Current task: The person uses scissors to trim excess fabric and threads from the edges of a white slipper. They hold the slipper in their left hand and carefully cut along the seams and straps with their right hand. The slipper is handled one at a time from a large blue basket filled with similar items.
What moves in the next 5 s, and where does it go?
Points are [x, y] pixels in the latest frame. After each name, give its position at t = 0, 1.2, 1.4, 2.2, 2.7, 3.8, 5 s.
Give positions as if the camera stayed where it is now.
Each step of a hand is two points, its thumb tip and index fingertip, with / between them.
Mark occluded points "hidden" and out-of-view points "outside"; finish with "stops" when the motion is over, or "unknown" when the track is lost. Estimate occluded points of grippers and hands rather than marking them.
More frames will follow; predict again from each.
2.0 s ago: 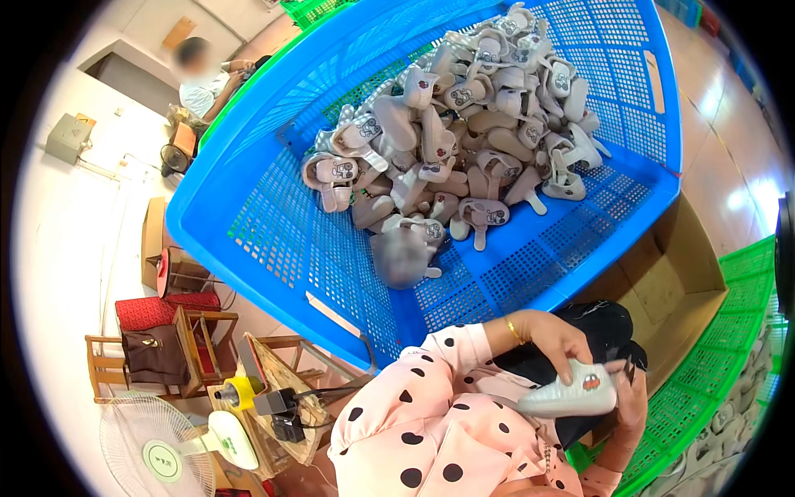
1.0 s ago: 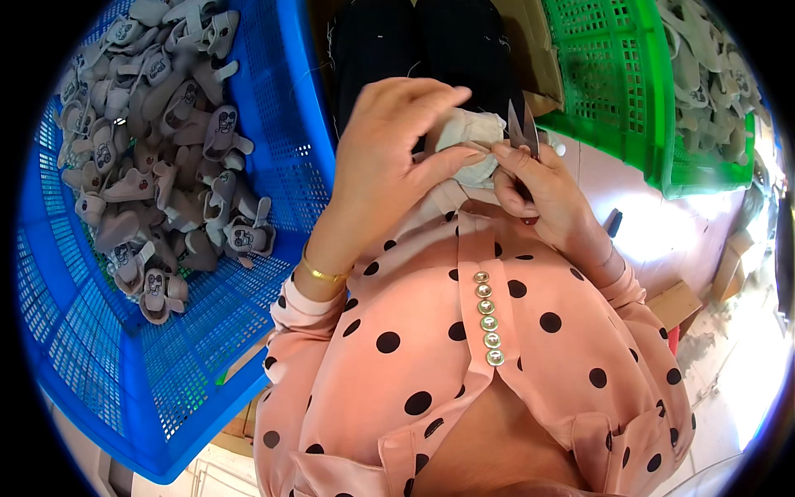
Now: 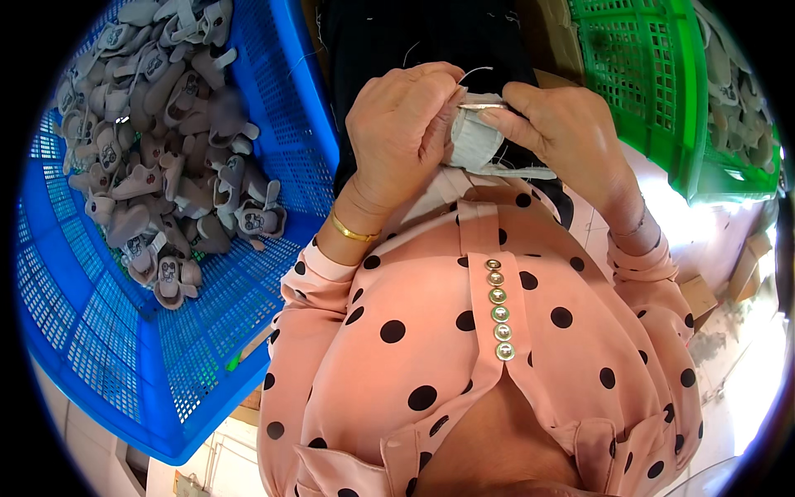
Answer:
white fabric slipper with cartoon print: [476, 134] [493, 139] [492, 139] [486, 136] stops
small metal thread scissors: [489, 107] [528, 91] [524, 89] [518, 87] [512, 90] [517, 89] [508, 76]
left hand: [461, 95]/[454, 92] [475, 132]/[472, 111] [471, 125]/[469, 114] [463, 118]/[461, 115] [467, 111]/[465, 107] [473, 119]/[438, 132] [421, 116]/[431, 62]
right hand: [482, 116]/[525, 120] [500, 109]/[524, 108] [497, 112]/[523, 107] [490, 109]/[522, 105] [486, 108]/[517, 100] [493, 105]/[514, 92] [493, 89]/[534, 93]

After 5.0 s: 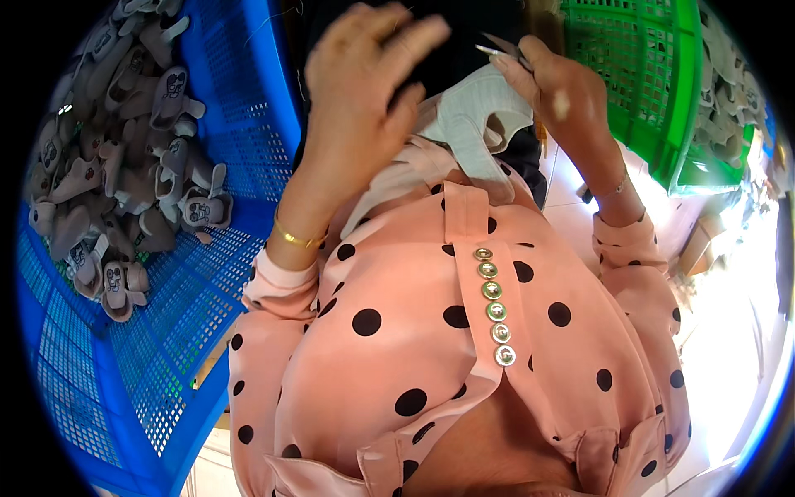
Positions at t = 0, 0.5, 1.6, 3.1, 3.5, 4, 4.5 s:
white fabric slipper with cartoon print: [475, 114] [472, 101] [474, 143] [472, 148] [472, 148] [474, 152] [477, 154]
small metal thread scissors: [509, 53] [575, 55] [510, 83] [508, 87] [505, 87] [508, 92] [491, 86]
left hand: [412, 85]/[442, 26] [451, 110]/[460, 89] [452, 109]/[453, 111] [460, 101]/[458, 79] [459, 104]/[459, 78] [463, 106]/[467, 82] [475, 118]/[475, 89]
right hand: [493, 64]/[532, 74] [560, 78]/[534, 65] [494, 97]/[545, 97] [494, 97]/[540, 94] [487, 100]/[532, 96] [495, 103]/[540, 101] [494, 81]/[498, 118]

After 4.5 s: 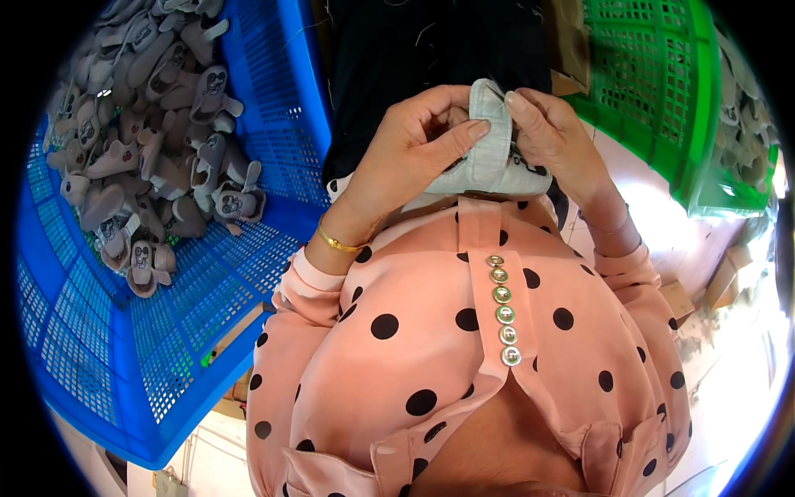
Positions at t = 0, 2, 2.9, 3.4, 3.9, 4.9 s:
small metal thread scissors: [507, 99] [537, 105] [532, 101] [530, 100] [539, 92] [532, 101]
left hand: [488, 130]/[491, 102] [477, 110]/[483, 95] [472, 105]/[481, 98] [476, 110]/[485, 95] [480, 112]/[488, 100] [472, 103]/[482, 93]
right hand: [508, 94]/[515, 132] [524, 116]/[575, 123] [622, 70]/[603, 76] [527, 115]/[565, 107] [510, 113]/[529, 71] [521, 115]/[570, 112]

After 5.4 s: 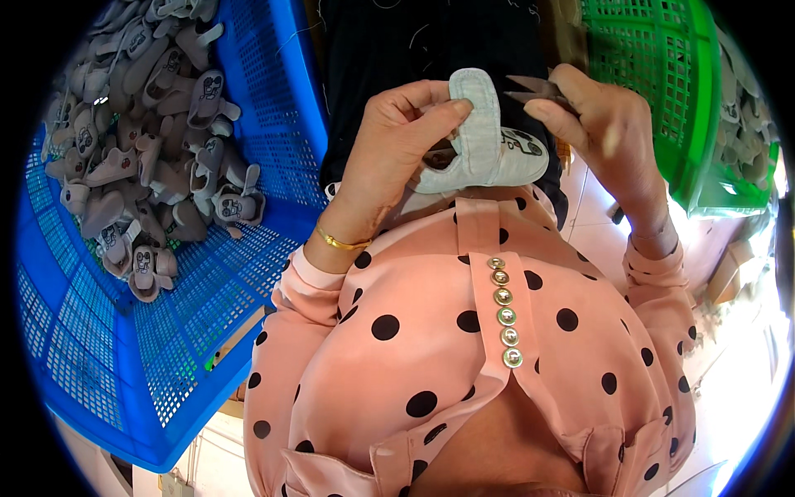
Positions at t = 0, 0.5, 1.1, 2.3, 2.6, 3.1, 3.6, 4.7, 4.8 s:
white fabric slipper with cartoon print: [482, 159] [483, 163] [486, 166] [480, 166] [482, 158] [484, 152] [473, 136] [477, 83] [477, 80]
small metal thread scissors: [539, 91] [527, 104] [528, 100] [523, 61] [517, 89] [518, 76] [530, 29] [571, 64] [566, 64]
left hand: [464, 108]/[475, 96] [467, 113]/[477, 97] [470, 115]/[481, 100] [465, 116]/[467, 122] [471, 118]/[475, 111] [466, 128]/[472, 114] [456, 117]/[459, 106] [461, 158]/[487, 130] [468, 156]/[499, 128]
right hand: [526, 115]/[568, 109] [519, 123]/[571, 116] [524, 118]/[566, 115] [519, 80]/[530, 75] [478, 95]/[498, 104] [490, 85]/[491, 100] [498, 42]/[496, 55] [544, 69]/[532, 54] [537, 67]/[527, 49]

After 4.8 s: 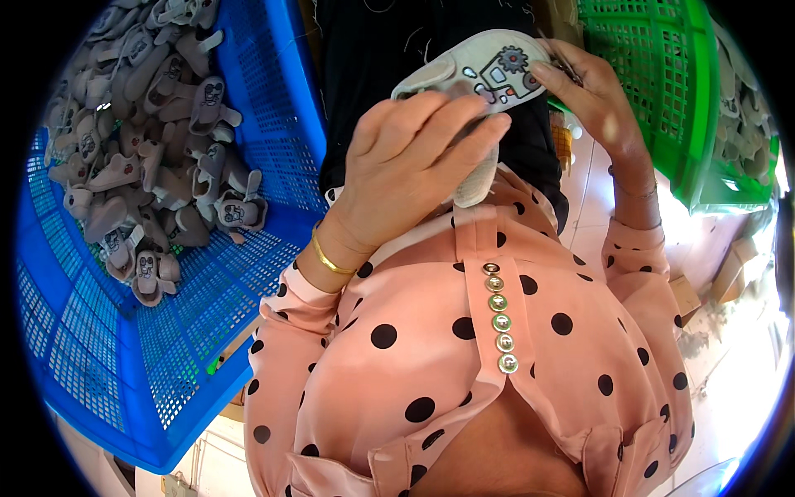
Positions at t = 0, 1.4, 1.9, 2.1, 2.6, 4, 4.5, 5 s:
white fabric slipper with cartoon print: [472, 82] [460, 151] [462, 139] [459, 140] [462, 137] [450, 171] [450, 173] [455, 179]
small metal thread scissors: [562, 63] [501, 57] [487, 81] [478, 77] [470, 66] [489, 113] [484, 115] [473, 118]
left hand: [465, 158]/[495, 129] [421, 86]/[397, 55] [440, 80]/[438, 76] [431, 80]/[431, 72] [426, 82]/[423, 74] [430, 113]/[439, 118] [429, 110]/[442, 117] [435, 115]/[448, 120]
right hand: [532, 67]/[523, 49] [472, 72]/[466, 92] [474, 94]/[519, 82] [473, 91]/[517, 79] [466, 77]/[508, 71] [478, 132]/[526, 119] [473, 132]/[516, 119] [506, 91]/[513, 117]

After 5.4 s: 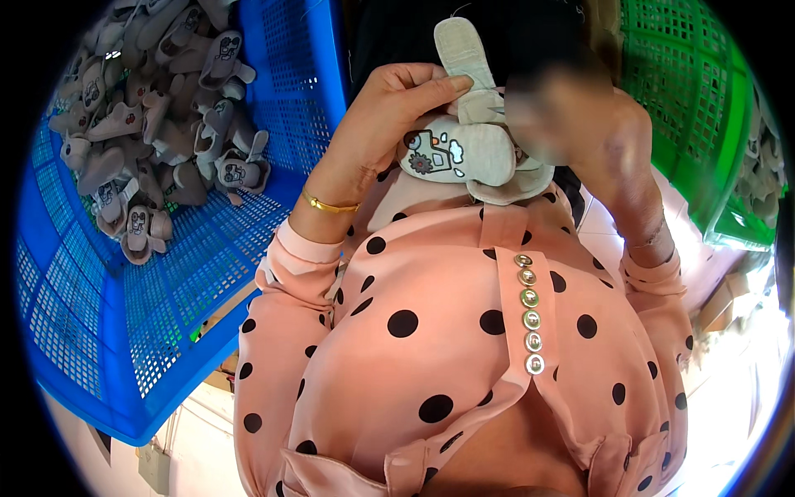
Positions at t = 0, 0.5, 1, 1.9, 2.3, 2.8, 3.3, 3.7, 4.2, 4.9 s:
small metal thread scissors: [503, 104] [488, 101] [512, 92] [500, 103] [499, 105] [539, 73] [542, 73] [541, 106] [529, 101] [519, 98]
left hand: [464, 81]/[471, 95] [463, 82]/[473, 94] [468, 85]/[477, 96] [468, 83]/[475, 99] [474, 86]/[477, 102] [480, 94]/[476, 95] [468, 70]/[468, 65] [488, 83]/[493, 96] [476, 84]/[487, 99] [476, 82]/[486, 102]
right hand: [513, 123]/[564, 115] [497, 117]/[547, 109] [487, 113]/[531, 104] [496, 117]/[548, 108] [500, 114]/[544, 107] [510, 86]/[510, 97] [517, 83]/[515, 102] [527, 119]/[558, 105] [516, 118]/[556, 106] [504, 119]/[544, 104]

